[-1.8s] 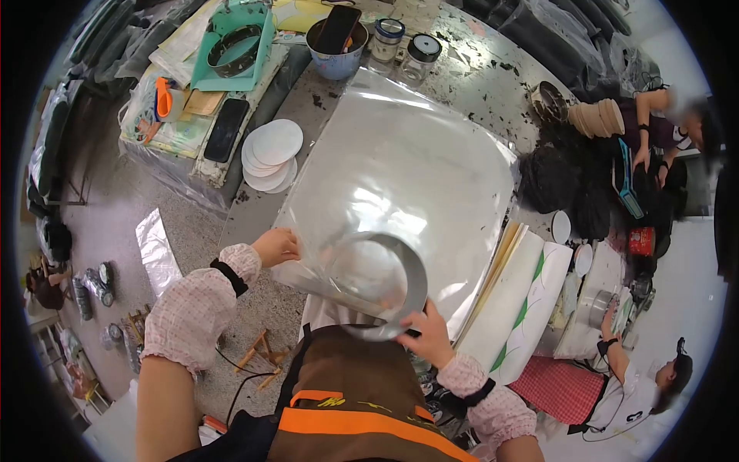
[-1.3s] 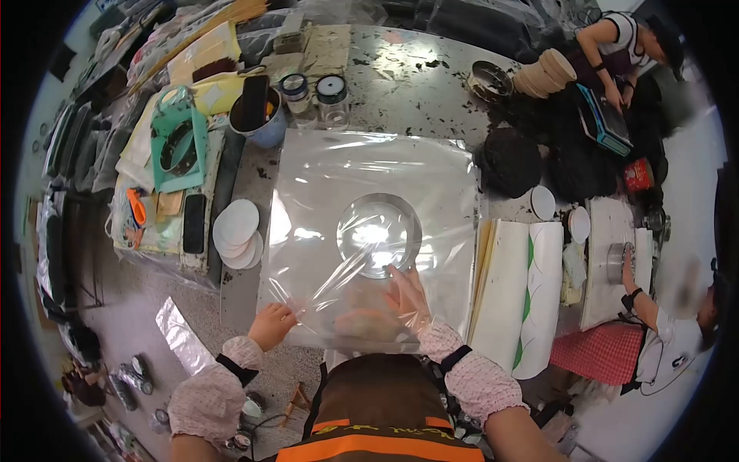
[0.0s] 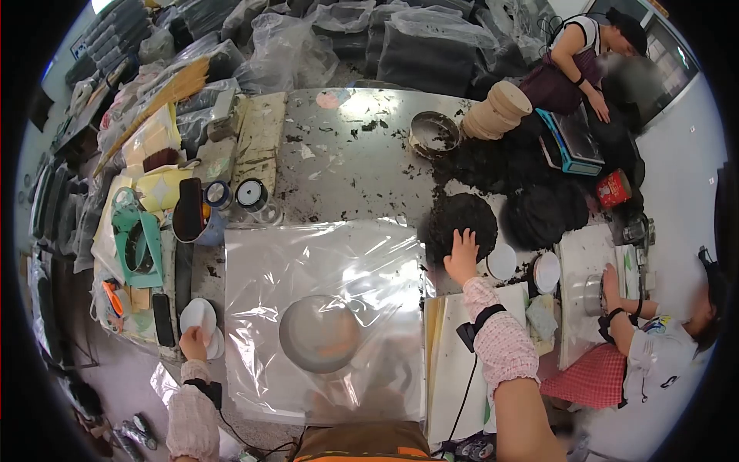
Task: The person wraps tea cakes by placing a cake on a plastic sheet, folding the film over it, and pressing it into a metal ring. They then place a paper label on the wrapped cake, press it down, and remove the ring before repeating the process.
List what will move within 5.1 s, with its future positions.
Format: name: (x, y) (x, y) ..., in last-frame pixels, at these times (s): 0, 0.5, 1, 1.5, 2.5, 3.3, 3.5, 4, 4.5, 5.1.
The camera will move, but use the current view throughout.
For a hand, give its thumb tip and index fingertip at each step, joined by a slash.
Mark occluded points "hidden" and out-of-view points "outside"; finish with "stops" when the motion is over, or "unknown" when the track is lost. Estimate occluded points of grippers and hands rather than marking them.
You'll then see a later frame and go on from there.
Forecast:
clear plastic sheet: (324, 316) (324, 316) (324, 316) (324, 316) (314, 329) (327, 310) (326, 309) (323, 318) stops
white paper disc: (199, 318) (321, 332) (311, 345) hidden hidden hidden hidden hidden hidden hidden
dark round tea cake: (462, 228) (460, 229) (425, 254) (321, 331) (319, 333) (327, 335) (327, 335) hidden hidden hidden
dark round tea cake: hidden hidden hidden (455, 230) (455, 230) (455, 230) (452, 227) (333, 341) (320, 345) (324, 336)
dark round tea cake: hidden hidden hidden hidden hidden hidden hidden hidden (346, 300) (398, 342)
left hand: (201, 331)/(200, 327) (317, 362)/(320, 354) (315, 372)/(310, 356) (309, 360)/(297, 309) (329, 342)/(335, 314) (338, 301)/(328, 298) (338, 297)/(330, 298) (271, 300)/(290, 283) (287, 337)/(278, 319) (330, 337)/(327, 330)
right hand: (450, 255)/(458, 231) (476, 245)/(490, 246) (445, 276)/(451, 265) (333, 348)/(322, 304) (335, 380)/(348, 377) (457, 276)/(465, 280) (468, 237)/(485, 249) (368, 329)/(368, 305) (372, 309)/(364, 303) (385, 328)/(367, 316)

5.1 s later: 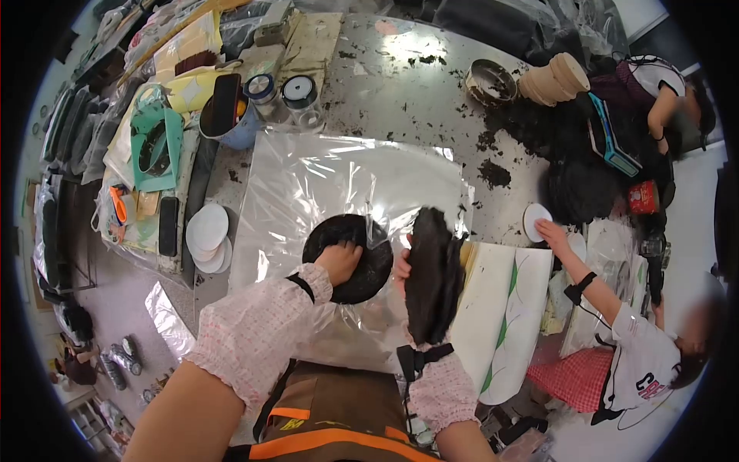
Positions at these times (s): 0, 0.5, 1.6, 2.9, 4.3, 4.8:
dark round tea cake: (433, 275) (349, 257) (349, 267) (349, 259) stops
backing sheet of green labels: (520, 322) (520, 322) (520, 322) (520, 322) (529, 304) (532, 339)
left hand: (353, 261)/(352, 254) (322, 241)/(316, 214) (373, 231)/(379, 218) (338, 286)/(332, 263) (366, 275)/(365, 238) (365, 275)/(367, 241)
right hand: (423, 256)/(404, 240) (371, 234)/(385, 217) (330, 277)/(335, 251) (350, 274)/(370, 235) (537, 315)/(539, 327) (479, 353)/(478, 358)

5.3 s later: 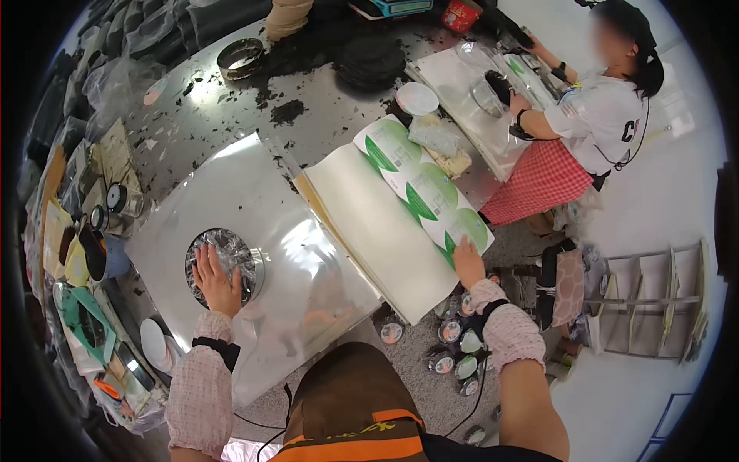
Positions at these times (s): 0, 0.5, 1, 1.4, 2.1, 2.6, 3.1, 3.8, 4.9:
metal ring: (225, 268) (225, 268) (225, 268) (225, 268) (225, 268) (229, 270) (246, 301) (252, 339) (265, 382)
clear plastic sheet: (223, 267) (223, 267) (223, 267) (223, 267) (223, 267) (223, 267) (209, 350) hidden hidden
dark round tea cake: (222, 268) (222, 268) (222, 268) (222, 268) (222, 268) (222, 268) (209, 352) hidden hidden
round green and white label: (466, 233) (469, 234) (439, 237) (165, 279) (175, 275) (191, 277) (185, 379) hidden hidden
backing sheet of green labels: (424, 188) (425, 191) (383, 191) stops
right hand: (455, 256)/(460, 249) (460, 246)/(461, 239) (447, 226)/(447, 217) (228, 276)/(229, 274) (208, 296)/(188, 264) (214, 304)/(201, 280) (215, 353)/(191, 331) (292, 358)/(264, 339) (306, 389)/(294, 380)

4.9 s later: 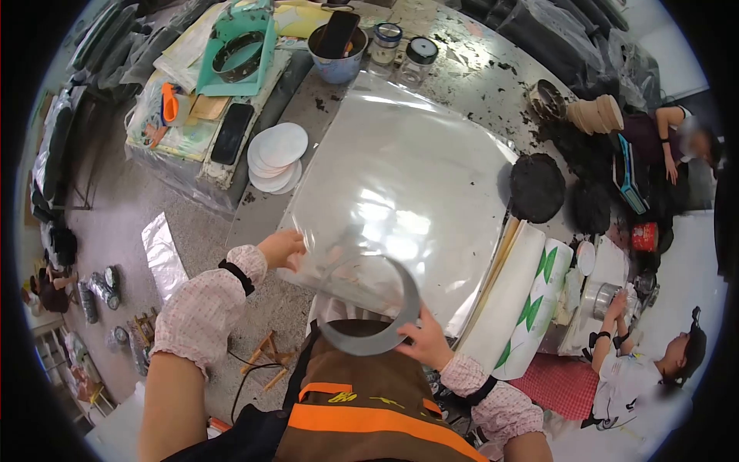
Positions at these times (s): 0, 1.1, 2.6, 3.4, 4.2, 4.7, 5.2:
metal ring: (367, 303) (395, 259) (422, 198) stops
clear plastic sheet: (395, 208) (400, 207) (416, 195) (416, 195) (416, 195) (416, 195) (430, 182)
white paper disc: (283, 144) (283, 144) (289, 137) (435, 188) hidden hidden hidden
dark round tea cake: (537, 187) (537, 187) (535, 186) (538, 190) (425, 193) (414, 203) (411, 206)
left hand: (298, 264)/(296, 259) (303, 259)/(300, 256) (282, 162)/(281, 162) (412, 214)/(419, 198) (410, 207)/(409, 147) (399, 221)/(420, 176) (399, 219)/(418, 177)
right hand: (394, 342)/(402, 329) (407, 306)/(421, 295) (523, 202)/(545, 180) (557, 200)/(570, 207) (437, 213)/(475, 168) (417, 217)/(433, 175) (437, 187)/(439, 178)

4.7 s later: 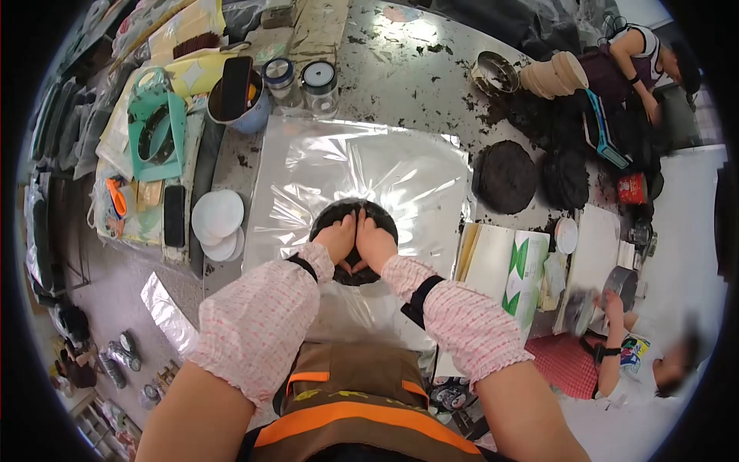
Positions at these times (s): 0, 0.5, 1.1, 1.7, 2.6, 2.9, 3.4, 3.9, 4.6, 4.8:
clear plastic sheet: (360, 231) (359, 225) (373, 220) (367, 222) (359, 231) (359, 231) (359, 231) (359, 231) (358, 224) (357, 221)
dark round tea cake: (506, 177) (506, 177) (506, 177) (497, 166) (354, 251) (358, 257) (351, 243) hidden hidden hidden
dark round tea cake: hidden hidden hidden hidden (447, 213) (443, 225) (415, 282) (350, 237) stops
left hand: (342, 264)/(352, 215) (343, 260)/(352, 213) (379, 226)/(391, 202) (383, 209)/(386, 198) (319, 233)/(312, 229) (358, 260)/(360, 243) (369, 231)/(374, 219) (323, 230)/(321, 200) (358, 241)/(372, 225) (372, 218)/(379, 197)
right hand: (359, 256)/(365, 211) (364, 230)/(365, 220) (451, 224)/(457, 220) (515, 183)/(507, 181) (432, 222)/(415, 210) (439, 232)/(417, 217) (409, 262)/(390, 253) (360, 234)/(378, 201) (337, 258)/(338, 238) (333, 251)/(337, 224)

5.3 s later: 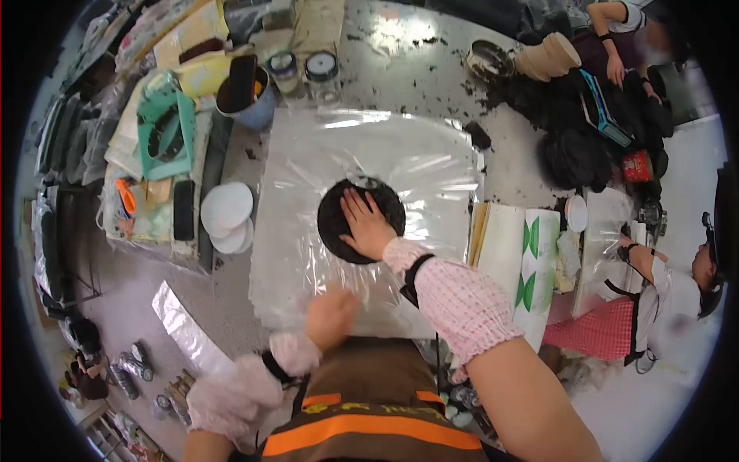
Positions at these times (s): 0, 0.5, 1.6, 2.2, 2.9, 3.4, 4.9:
metal ring: (361, 221) (361, 221) (361, 221) (361, 221) (361, 221) (361, 221) (378, 224)
clear plastic sheet: (364, 222) (373, 220) (361, 212) (362, 211) (362, 211) (362, 211) (355, 207)
round green and white label: hidden hidden (559, 281) (548, 283) (568, 334) (379, 210) (335, 207)
left hand: (363, 319)/(358, 314) (356, 245)/(349, 231) (367, 223)/(372, 189) (378, 234)/(372, 193) (378, 234)/(372, 194) (368, 238)/(371, 217) (382, 229)/(369, 207)
right hand: (343, 236)/(344, 199) (405, 312)/(400, 296) (375, 215)/(373, 207) (523, 290)/(531, 288) (561, 330)/(562, 330) (375, 251)/(382, 208) (351, 244)/(347, 205)

